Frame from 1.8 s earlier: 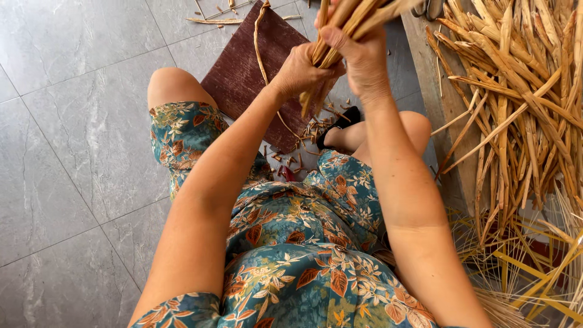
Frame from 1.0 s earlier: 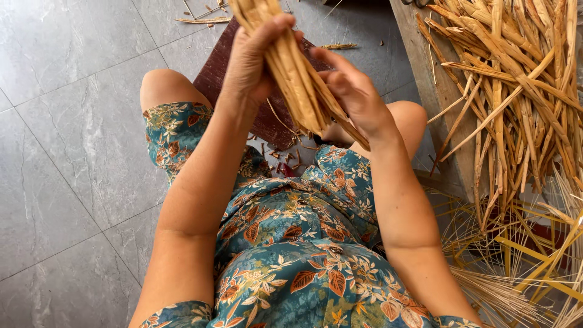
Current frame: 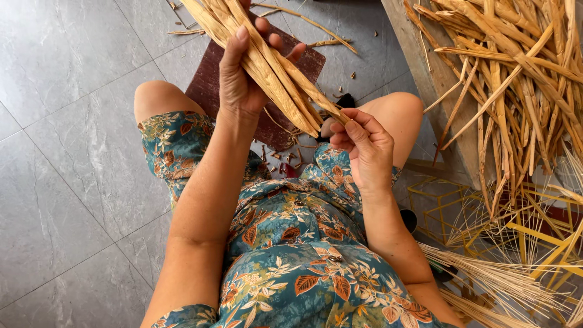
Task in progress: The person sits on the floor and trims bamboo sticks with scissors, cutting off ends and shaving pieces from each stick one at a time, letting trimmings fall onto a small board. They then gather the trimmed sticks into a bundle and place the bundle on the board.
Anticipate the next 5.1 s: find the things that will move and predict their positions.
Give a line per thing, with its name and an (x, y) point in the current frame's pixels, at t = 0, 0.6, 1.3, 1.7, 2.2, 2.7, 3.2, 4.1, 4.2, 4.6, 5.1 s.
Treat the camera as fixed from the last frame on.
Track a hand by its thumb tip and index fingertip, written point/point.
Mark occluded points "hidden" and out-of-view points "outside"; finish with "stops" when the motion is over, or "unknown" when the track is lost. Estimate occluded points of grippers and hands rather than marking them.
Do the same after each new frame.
bundle of dried tan stalks: (248, 47) (235, 46) (247, 46) (263, 52) (268, 55) (245, 55) (168, 75) (232, 59) (232, 59) (227, 62) (223, 78)
long thin curved stalk: (307, 20) (307, 20) (307, 20) (307, 20) (307, 20) (307, 20) (307, 20) (307, 20) (307, 20) (307, 20) (295, 30)
short stalk with thin bent tip: (326, 43) (326, 43) (326, 43) (326, 43) (326, 43) (326, 43) (326, 43) (326, 43) (326, 43) (326, 43) (316, 56)
left hand: (242, 35)/(247, 8) (217, 15)/outside (249, 28)/outside (271, 43)/(270, 21) (285, 49)/(291, 38) (279, 72)/(275, 43) (131, 36)/(125, 36) (295, 54)/(294, 17) (295, 54)/(294, 18) (294, 44)/(293, 19) (292, 51)/(290, 36)

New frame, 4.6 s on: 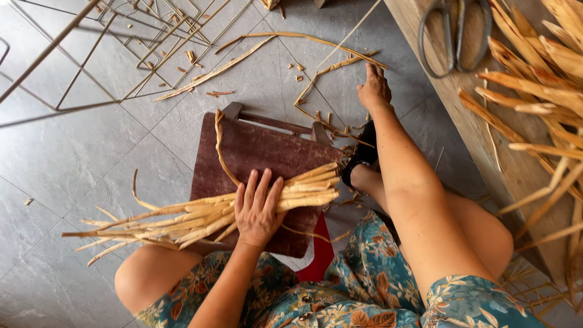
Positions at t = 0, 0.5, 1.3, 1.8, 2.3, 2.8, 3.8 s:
bundle of dried tan stalks: (219, 211) (221, 227) stops
long thin curved stalk: (305, 36) (296, 56) (378, 113) (409, 178) (422, 178) (393, 225) (176, 191)
short stalk with thin bent tip: (335, 66) (325, 88) (381, 180) (394, 226) (357, 253) (430, 281) (267, 181)
left hand: (286, 201)/(279, 178) (285, 205)/(280, 185) (289, 257)/(271, 226) outside outside outside outside/(177, 314)
right hand: (354, 83)/(366, 51) (352, 78)/(353, 73) (412, 311)/(395, 293) outside outside outside (333, 300)/(332, 287)

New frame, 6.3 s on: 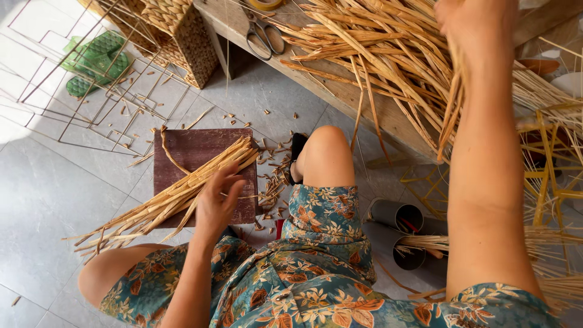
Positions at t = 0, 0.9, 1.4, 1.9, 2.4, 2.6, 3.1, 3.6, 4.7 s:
bunch of pointed golden stalks: (455, 68) (46, 207) (229, 235) (224, 213) (239, 228) (237, 219) (217, 192) (164, 193) (257, 196)
left hand: (245, 183)/(238, 163) (87, 236)/(62, 227) (240, 263)/(244, 223) (245, 237)/(233, 186) (247, 222)/(261, 201) (246, 212)/(260, 191) (225, 181)/(230, 172) (169, 177)/(174, 172) (274, 196)/(274, 194)
right hand: (435, 13)/(460, 5) (300, 188)/(289, 161) (306, 142)/(286, 116) (339, 137)/(319, 132) (287, 144)/(272, 138) (306, 139)/(291, 127) (338, 166)/(316, 159) (508, 152)/(484, 140) (265, 156)/(267, 144)

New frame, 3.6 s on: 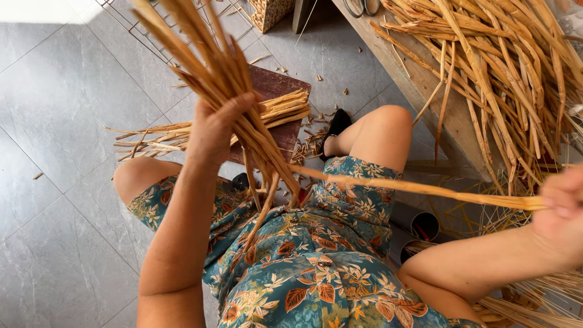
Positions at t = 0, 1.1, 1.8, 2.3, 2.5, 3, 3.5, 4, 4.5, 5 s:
bunch of pointed golden stalks: (237, 109) (321, 144) (330, 138) (341, 147) (343, 146) (358, 152) (315, 143) (318, 149) (327, 148) (331, 152)
left hand: (248, 95)/(251, 93) (334, 151)/(332, 150) (334, 150)/(329, 136) (331, 179)/(329, 173) (336, 187)/(341, 168) (293, 119)/(306, 108) (329, 137)/(328, 113) (337, 156)/(339, 156) (349, 160)/(341, 140) (352, 164)/(343, 132)
right hand: outside (352, 105)/(353, 95) (336, 104)/(334, 92) (361, 90)/(359, 77) (359, 97)/(357, 77) (352, 126)/(355, 103) (310, 142)/(316, 113) (342, 158)/(367, 70) (369, 123)/(370, 87) (377, 114)/(366, 85)

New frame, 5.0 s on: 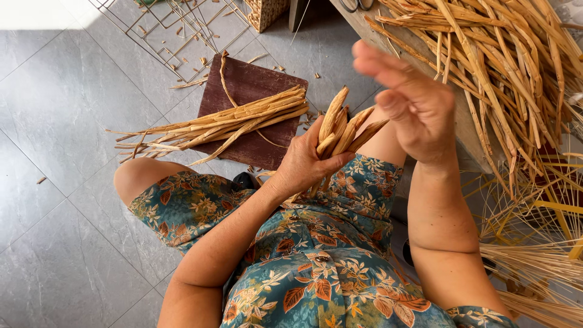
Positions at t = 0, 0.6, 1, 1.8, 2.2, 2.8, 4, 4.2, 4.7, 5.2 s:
bunch of pointed golden stalks: (330, 146) (327, 146) (320, 143) (326, 151) (344, 159) (296, 119) (216, 114) (216, 113) hidden hidden
left hand: (351, 157)/(340, 125) (347, 153)/(340, 126) (342, 143)/(332, 119) (348, 151)/(347, 122) (362, 173)/(346, 87) (256, 166)/(273, 105) (274, 112)/(278, 85) (274, 116)/(276, 83) (274, 131)/(274, 83) (274, 135)/(275, 88)
right hand: (372, 102)/(359, 73) (354, 118)/(330, 84) (328, 144)/(326, 130) (330, 140)/(323, 66) (344, 143)/(357, 131) (415, 63)/(420, 52) (303, 78)/(311, 65) (297, 84)/(305, 72) (436, 50)/(497, 6) (459, 37)/outside

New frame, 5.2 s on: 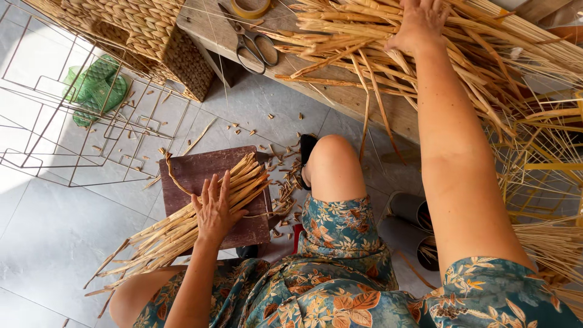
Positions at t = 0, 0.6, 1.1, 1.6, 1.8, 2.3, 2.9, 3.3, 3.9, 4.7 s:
bunch of thick brownish stalks: hidden (460, 25) (554, 13) (489, 57) (338, 175) (281, 214) (296, 231) (308, 240) (310, 232) (311, 230)
left hand: (247, 215)/(227, 173) (244, 218)/(215, 181) (242, 206)/(212, 179) (312, 225)/(304, 193) (349, 237)/(333, 172) (294, 212)/(270, 171) (318, 245)/(277, 193) (318, 238)/(315, 218) (320, 230)/(326, 224) (320, 235)/(319, 224)
right hand: (384, 46)/outside (430, 16)/(446, 2) (487, 15)/outside (491, 46)/(534, 26) (342, 192)/(351, 162) (307, 240)/(308, 208) (294, 236)/(290, 209) (293, 227)/(282, 188) (278, 219)/(270, 192) (275, 221)/(264, 183)

